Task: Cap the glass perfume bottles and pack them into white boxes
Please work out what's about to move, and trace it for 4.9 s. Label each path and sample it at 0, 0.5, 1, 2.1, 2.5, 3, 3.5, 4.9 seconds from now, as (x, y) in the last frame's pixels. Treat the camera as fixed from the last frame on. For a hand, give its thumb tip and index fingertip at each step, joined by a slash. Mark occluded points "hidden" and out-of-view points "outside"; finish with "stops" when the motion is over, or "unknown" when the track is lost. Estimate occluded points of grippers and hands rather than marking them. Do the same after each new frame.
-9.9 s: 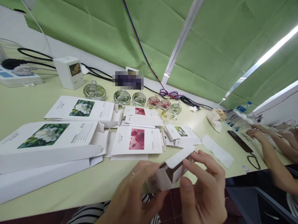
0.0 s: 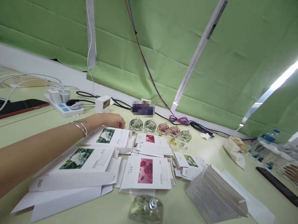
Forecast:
large round glass perfume bottle: (146, 209) (147, 209) (148, 209) (143, 211) (142, 211) (141, 215) (141, 218) (142, 218)
small spray nozzle: hidden (145, 149) (161, 201) (158, 201) hidden hidden hidden hidden
left hand: (125, 129)/(125, 126) (143, 146)/(146, 145) (153, 196)/(166, 196) (155, 202)/(152, 172) (158, 202)/(151, 175) (157, 205)/(153, 175) stops

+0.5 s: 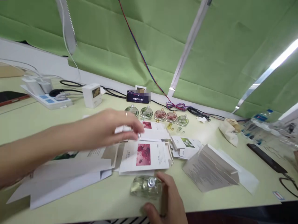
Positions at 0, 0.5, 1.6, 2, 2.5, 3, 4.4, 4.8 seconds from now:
large round glass perfume bottle: (147, 188) (148, 188) (143, 190) (143, 190) (142, 193) (142, 195) stops
small spray nozzle: (139, 135) (157, 182) (154, 182) hidden hidden hidden hidden hidden
left hand: (136, 132)/(140, 132) (149, 178)/(161, 177) (152, 182)/(148, 157) (154, 183)/(147, 159) (154, 185)/(148, 160) (151, 187)/(147, 161) (153, 186)/(145, 161) (151, 187)/(144, 164)

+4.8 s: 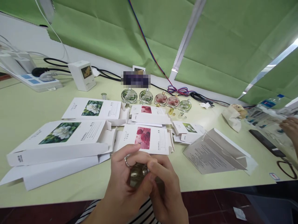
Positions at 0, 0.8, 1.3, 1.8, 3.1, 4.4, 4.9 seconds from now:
left hand: (149, 171)/(140, 148) (148, 170)/(146, 152) (149, 171)/(142, 149) (148, 171)/(152, 162) (150, 178)/(134, 158) (150, 178)/(136, 156) (149, 178)/(133, 157)
right hand: (149, 181)/(148, 164) (150, 181)/(149, 165) (151, 181)/(151, 163) (162, 181)/(156, 158) (148, 175)/(147, 170) (145, 177)/(148, 171) (151, 173)/(147, 170)

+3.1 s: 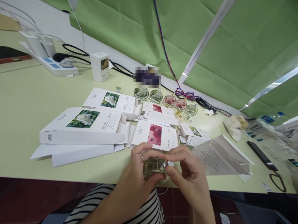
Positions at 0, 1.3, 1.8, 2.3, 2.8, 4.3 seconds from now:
small spray nozzle: (170, 164) (169, 163) (170, 163) (170, 163) (171, 163) (164, 160)
left hand: (162, 170)/(148, 150) (162, 169)/(149, 148) (162, 169)/(147, 149) (161, 169)/(146, 149) (162, 170)/(147, 149) (133, 76)/(127, 78)
right hand: (164, 166)/(164, 160) (161, 167)/(164, 162) (169, 163)/(164, 161) (168, 163)/(164, 161) (165, 163)/(163, 163) (180, 170)/(173, 177)

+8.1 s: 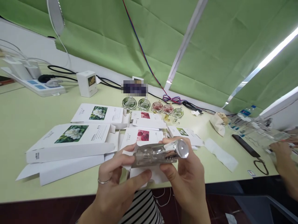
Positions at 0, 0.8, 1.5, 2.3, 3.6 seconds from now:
white perfume box: hidden (140, 166) (148, 168) (149, 168) (149, 164)
white cardboard box insert: hidden (142, 181) (153, 177) (154, 177) hidden
large round glass perfume bottle: (151, 154) (139, 163) (142, 165) (142, 164) hidden
silver perfume cap: (179, 149) (162, 157) (150, 163) (150, 162) hidden
right hand: (161, 163)/(161, 146) (156, 165)/(141, 156) (163, 180)/(161, 161) (174, 188)/(174, 155) (166, 167)/(165, 164)

